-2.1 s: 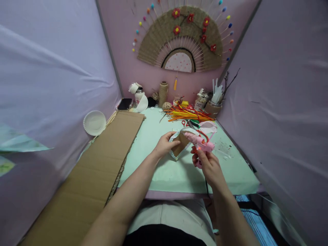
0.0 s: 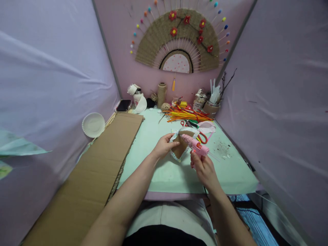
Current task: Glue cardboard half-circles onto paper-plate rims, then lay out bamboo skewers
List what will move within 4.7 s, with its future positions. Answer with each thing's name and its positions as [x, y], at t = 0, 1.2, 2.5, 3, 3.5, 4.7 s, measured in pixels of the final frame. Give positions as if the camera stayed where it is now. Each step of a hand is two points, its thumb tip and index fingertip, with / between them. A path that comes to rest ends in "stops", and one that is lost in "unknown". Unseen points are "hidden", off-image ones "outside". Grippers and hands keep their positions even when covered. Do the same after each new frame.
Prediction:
pink hot glue gun: [197, 147] [200, 145] [206, 147] [209, 147] [209, 147] [211, 148]
right hand: [193, 152]/[192, 163] [196, 150]/[195, 162] [201, 151]/[200, 164] [204, 152]/[203, 164] [205, 153]/[203, 165] [207, 153]/[205, 166]

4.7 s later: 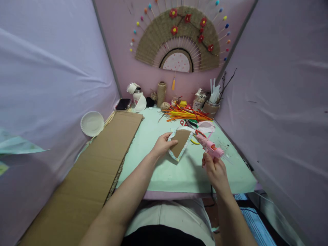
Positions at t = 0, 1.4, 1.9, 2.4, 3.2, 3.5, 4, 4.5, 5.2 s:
pink hot glue gun: [211, 148] [226, 156] stops
fabric-covered cardboard half-circle: [180, 143] [188, 159] [187, 159] [189, 160] [186, 159] [186, 161] [187, 155] [184, 154] [182, 150]
left hand: [180, 142]/[177, 135] [184, 159]/[188, 152] [185, 158]/[189, 151] [186, 159]/[187, 154] [186, 158]/[185, 154] [186, 159]/[186, 155] [184, 151]/[185, 146] [184, 150]/[185, 144] [184, 146]/[183, 141]
right hand: [206, 152]/[204, 165] [190, 138]/[187, 146] [190, 144]/[190, 147] [193, 137]/[194, 144] [188, 147]/[196, 153] [187, 145]/[195, 154] [197, 136]/[197, 150] [194, 141]/[199, 151] [196, 140]/[199, 149]

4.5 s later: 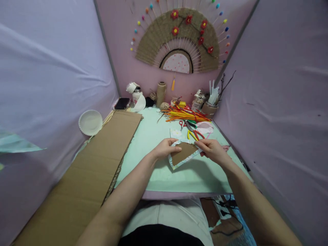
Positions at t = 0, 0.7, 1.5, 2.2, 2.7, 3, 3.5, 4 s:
fabric-covered cardboard half-circle: [183, 154] [181, 150] [176, 148] [176, 154] [176, 156] [175, 157] [175, 150] [179, 146]
left hand: [184, 150]/[184, 144] [183, 146]/[182, 141] [179, 144]/[177, 140] [179, 141]/[177, 146] [176, 134]/[177, 146] [180, 143]/[177, 147] [171, 130]/[176, 142] [174, 137]/[174, 142]
right hand: [194, 141]/[198, 151] [196, 140]/[198, 150] [182, 133]/[186, 141] [179, 141]/[183, 146] [179, 140]/[183, 146] [180, 138]/[182, 146] [181, 136]/[183, 141] [186, 132]/[182, 138]

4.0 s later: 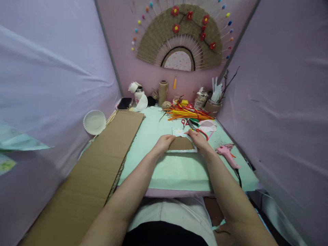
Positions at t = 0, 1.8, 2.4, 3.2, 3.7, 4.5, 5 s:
fabric-covered cardboard half-circle: [181, 144] [164, 143] [178, 152] [201, 137] [198, 138] [170, 152] [178, 151]
fabric-covered cardboard half-circle: [178, 132] [178, 132] [178, 132] [182, 138] [175, 143] [168, 157] [177, 160]
left hand: [176, 135]/[175, 141] [171, 132]/[172, 136] [156, 129]/[156, 129] [189, 148]/[183, 134] [167, 136]/[167, 139] [162, 139]/[163, 139] [173, 154]/[170, 146]
right hand: [187, 130]/[184, 137] [171, 147]/[170, 130] [187, 161]/[176, 142] [195, 141]/[203, 131] [193, 143]/[200, 129] [179, 160]/[171, 144] [181, 152]/[185, 148]

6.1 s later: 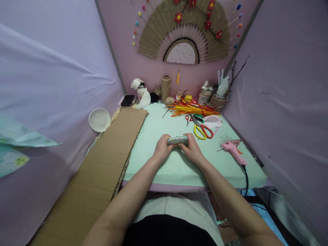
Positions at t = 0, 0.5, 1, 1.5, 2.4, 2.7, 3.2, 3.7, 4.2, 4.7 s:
fabric-covered cardboard half-circle: [177, 139] [177, 138] [176, 139] [177, 139] [172, 136] [173, 136] [172, 133] [170, 131] [167, 133] [166, 138]
fabric-covered cardboard half-circle: [177, 142] [177, 142] [177, 142] [177, 142] hidden hidden hidden hidden hidden [166, 150]
left hand: [175, 143]/[172, 142] [174, 144]/[172, 141] [176, 144]/[172, 142] [176, 144]/[171, 144] [172, 135]/[171, 134] [173, 136]/[170, 132] [168, 133]/[168, 133] [166, 131]/[166, 130] [163, 131]/[163, 132] [162, 125]/[169, 133]
right hand: [179, 142]/[182, 137] [180, 142]/[181, 138] [181, 143]/[179, 138] [183, 140]/[182, 138] [182, 128]/[187, 139] [180, 130]/[183, 144] [171, 140]/[176, 150] [167, 148]/[172, 155] [176, 136]/[178, 134] [173, 144]/[169, 123]

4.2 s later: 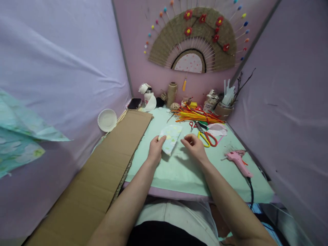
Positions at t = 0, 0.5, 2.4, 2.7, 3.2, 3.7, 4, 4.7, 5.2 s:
fabric-covered cardboard half-circle: [171, 138] [170, 142] [178, 134] [175, 145] [173, 149] stops
fabric-covered cardboard half-circle: hidden [169, 154] [170, 129] stops
large cardboard sheet: [101, 175] [101, 175] [101, 175] [101, 175] [96, 178] [87, 187] [83, 182] [43, 197] [29, 193]
left hand: [168, 136]/[167, 136] [167, 130]/[173, 138] [173, 128]/[174, 130] [170, 134]/[169, 132] [141, 159]/[138, 141] [125, 178]/[130, 151] [117, 170]/[130, 147] [77, 146]/[92, 136] [52, 137]/[71, 121]
right hand: [180, 142]/[182, 140] [176, 149]/[174, 128] [184, 132]/[183, 133] [183, 139]/[184, 138] [182, 140]/[183, 139] [180, 142]/[181, 141] [180, 141]/[180, 140] [157, 144]/[155, 138] [137, 148]/[136, 146]

